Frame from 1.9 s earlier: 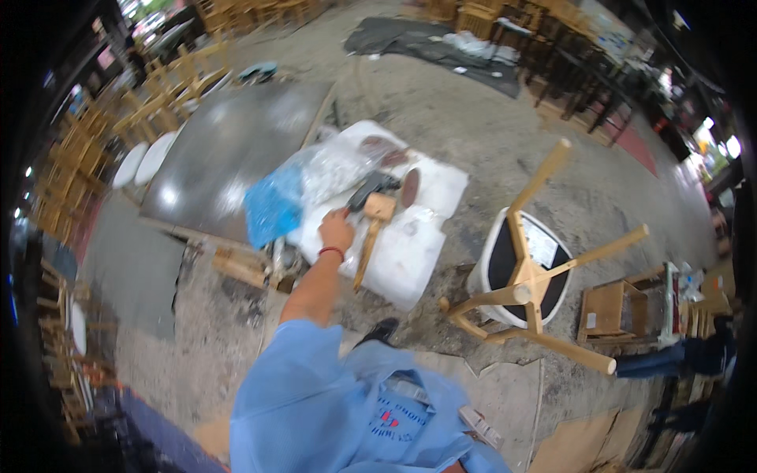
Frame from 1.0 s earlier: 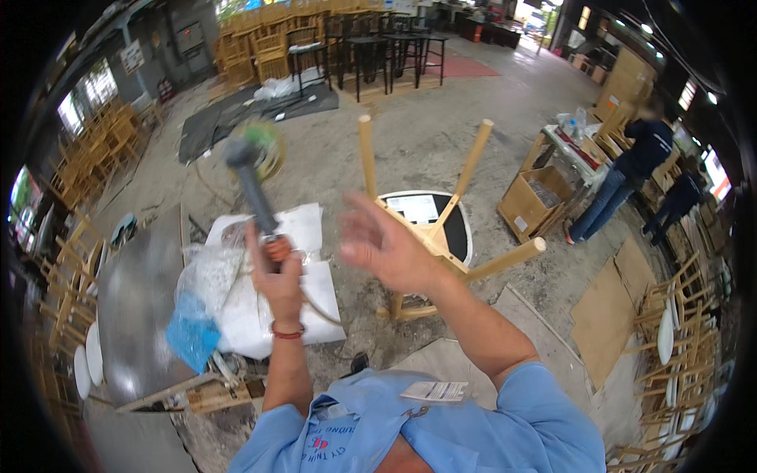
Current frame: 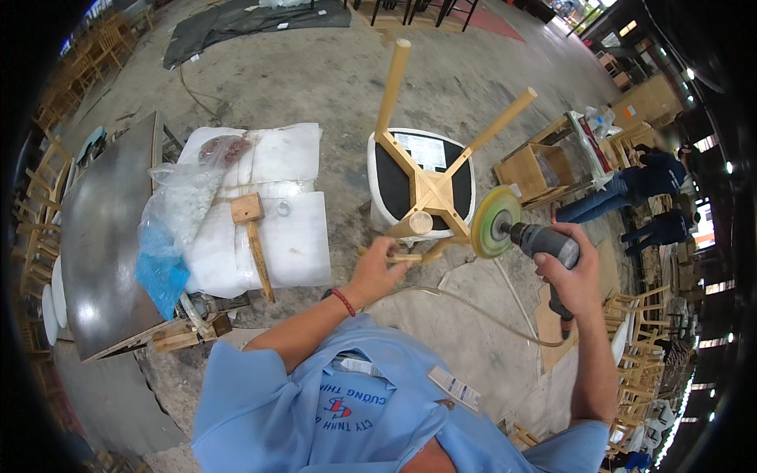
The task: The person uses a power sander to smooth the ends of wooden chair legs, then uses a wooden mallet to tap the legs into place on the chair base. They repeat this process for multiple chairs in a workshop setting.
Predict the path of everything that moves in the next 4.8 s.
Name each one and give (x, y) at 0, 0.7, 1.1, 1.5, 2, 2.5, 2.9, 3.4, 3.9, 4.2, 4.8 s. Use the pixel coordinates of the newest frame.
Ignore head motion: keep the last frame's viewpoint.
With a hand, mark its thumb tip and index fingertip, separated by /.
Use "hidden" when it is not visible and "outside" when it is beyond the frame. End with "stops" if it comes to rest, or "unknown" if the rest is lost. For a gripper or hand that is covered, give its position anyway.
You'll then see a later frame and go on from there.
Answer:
pneumatic disc sander: (535, 239) (511, 206) (466, 229) (470, 239) (629, 304) (578, 253) (596, 229) (607, 210) (571, 105) (552, 95) (548, 96)
left hand: (417, 270)/(409, 244) (434, 243)/(428, 221) (431, 245)/(428, 220) (428, 245)/(425, 221) (407, 275)/(401, 255) (535, 246)/(534, 230) (536, 250)/(533, 233) (514, 218)/(510, 204) (526, 114)/(519, 102) stops
right hand: (539, 258)/(548, 233) (503, 214)/(515, 193) (470, 237)/(483, 214) (477, 249)/(491, 221) (634, 306)/(641, 296) (592, 265)/(592, 243) (605, 238)/(603, 224) (613, 210)/(613, 202) (575, 96)/(577, 99) (555, 84)/(559, 90) (555, 88)/(559, 92)

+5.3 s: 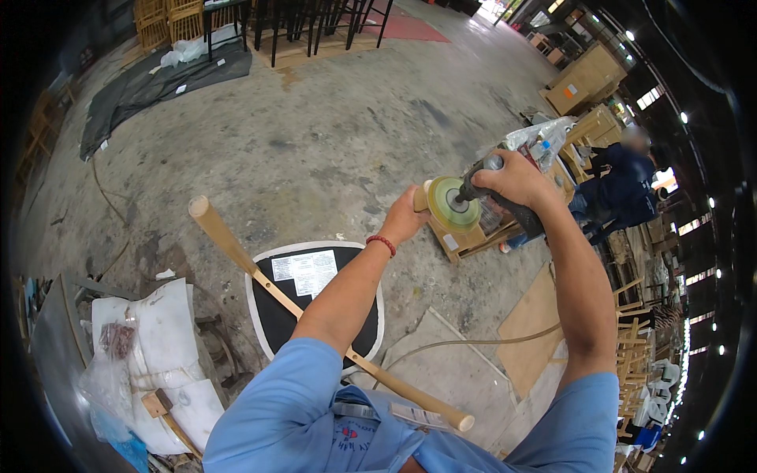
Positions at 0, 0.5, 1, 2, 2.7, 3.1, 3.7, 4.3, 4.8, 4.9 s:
pneumatic disc sander: (479, 187) (496, 185) (258, 157) (223, 154) (255, 174) (624, 341) (438, 462) (201, 418) (172, 374) (171, 375)
wooden mallet: (167, 417) (167, 417) (167, 417) (167, 417) (167, 417) (167, 417) (167, 417) (173, 406) (143, 389) (139, 381)
left hand: (432, 212)/(426, 192) (422, 215)/(415, 196) (244, 225)/(222, 210) (245, 210)/(233, 194) (238, 210)/(224, 194) (217, 207)/(202, 186) (252, 438)/(248, 427) (213, 442)/(212, 437) (164, 437)/(158, 430) (176, 458)/(170, 452)
right hand: (481, 183)/(492, 172) (492, 175)/(503, 165) (270, 151)/(289, 133) (227, 151)/(241, 130) (271, 156)/(283, 141) (665, 307)/(625, 278) (446, 446)/(438, 442) (198, 413)/(201, 390) (165, 360)/(176, 339) (166, 362)/(173, 337)

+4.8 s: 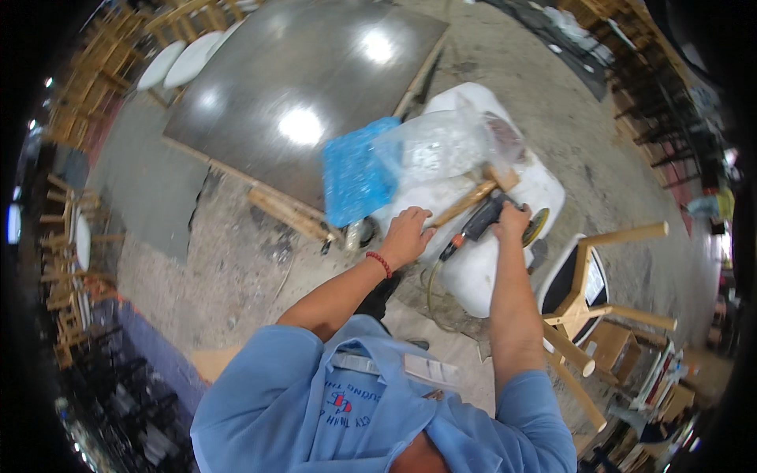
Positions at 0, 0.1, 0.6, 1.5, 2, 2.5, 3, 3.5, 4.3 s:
whitish squeeze bottle: (355, 234) (355, 234) (355, 239) (603, 375) (604, 383) (617, 375) (606, 379) (609, 435) (608, 439)
left hand: (431, 232)/(426, 219) (399, 253)/(395, 241) (363, 253)/(351, 245) (568, 367)/(583, 346) (565, 362)/(576, 345) (565, 364)/(577, 349) (564, 366)/(575, 352) (569, 368)/(577, 357) (564, 371)/(573, 359)
right hand: (504, 201)/(522, 204) (502, 203)/(524, 201) (473, 275)/(480, 256) (593, 368)/(603, 363) (589, 376)/(602, 363) (591, 373)/(604, 360) (594, 372)/(604, 362) (609, 428)/(607, 433) (608, 429)/(605, 431)

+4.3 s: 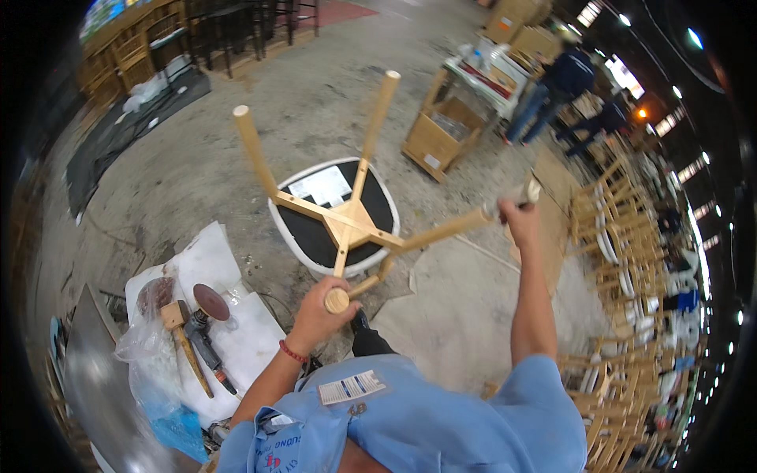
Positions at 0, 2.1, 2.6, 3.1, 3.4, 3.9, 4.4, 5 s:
whitish squeeze bottle: (516, 199) (250, 83) (235, 87) (244, 71) (210, 84) (229, 371) (230, 435) (226, 440)
left hand: (357, 307)/(347, 291) (361, 325)/(349, 306) (359, 316)/(346, 297) (359, 315)/(345, 295) (296, 321)/(288, 307) (225, 374)/(233, 363) (238, 435)/(236, 441) (177, 398)/(176, 395)
right hand: (502, 194)/(506, 196) (247, 96)/(250, 89) (232, 99)/(237, 91) (233, 96)/(236, 89) (211, 106)/(207, 89) (210, 347)/(195, 366) (198, 354)/(194, 338) (195, 350)/(192, 332)

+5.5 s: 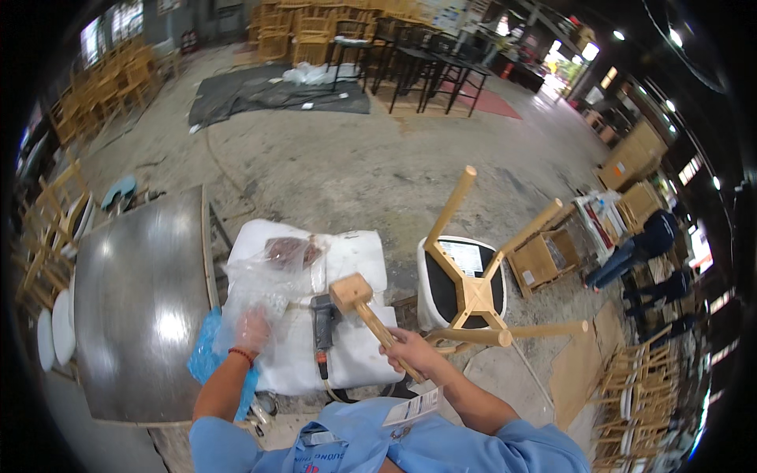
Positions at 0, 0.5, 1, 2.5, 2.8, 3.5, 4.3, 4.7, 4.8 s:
wooden mallet: (365, 313) (401, 318) (475, 328) (610, 348) (596, 358) (605, 340) (675, 326) (660, 309) (644, 321)
left hand: (269, 321)/(262, 303) (241, 290)/(244, 287) (233, 358)/(252, 349) (577, 317)/(572, 312) (577, 321)/(572, 319) (577, 323)/(575, 320) (559, 335)/(551, 326) stops
right hand: (387, 352)/(378, 334) (420, 372)/(411, 345) (472, 385)/(465, 371) (589, 379)/(586, 373) (582, 388)/(578, 379) (605, 370)/(607, 355) (644, 359)/(651, 341) (647, 346)/(648, 331) (629, 356)/(633, 339)

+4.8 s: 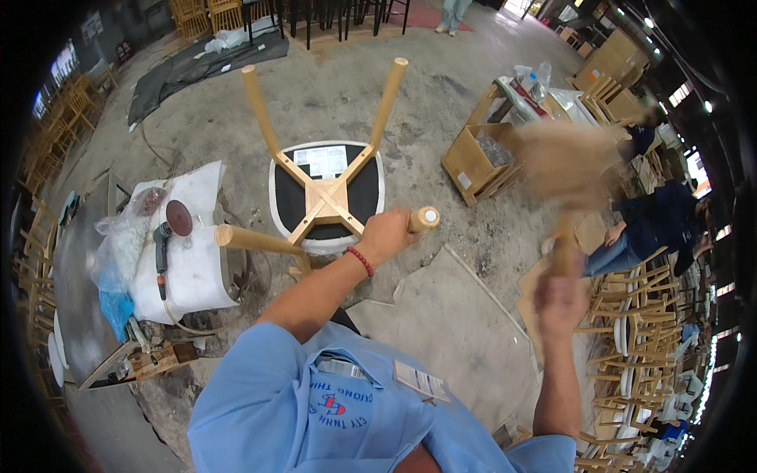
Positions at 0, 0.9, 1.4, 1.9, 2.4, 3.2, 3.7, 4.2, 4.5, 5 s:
wooden mallet: (567, 201) (407, 123) (442, 92) (445, 81) (434, 72) (425, 66) (433, 73) (445, 127) (454, 119) (413, 57)
small white chair glide: hidden hidden (409, 98) (402, 53) stops
small white chair glide: hidden hidden hidden hidden hidden hidden hidden hidden (432, 175) (378, 90)
left hand: (420, 236)/(408, 226) (423, 151)/(426, 162) (413, 119)/(416, 117) (405, 65)/(409, 69) (404, 67)/(409, 70) (398, 76)/(405, 78) (391, 77)/(395, 82) (437, 164)/(444, 177) (429, 172)/(431, 173) (367, 90)/(367, 86)
right hand: (545, 274)/(557, 241) (422, 164)/(431, 160) (422, 118)/(426, 124) (429, 110)/(433, 121) (436, 101)/(441, 105) (452, 83)/(462, 75) (460, 97)/(466, 85) (433, 177)/(438, 173) (430, 177)/(435, 176) (396, 105)/(400, 107)

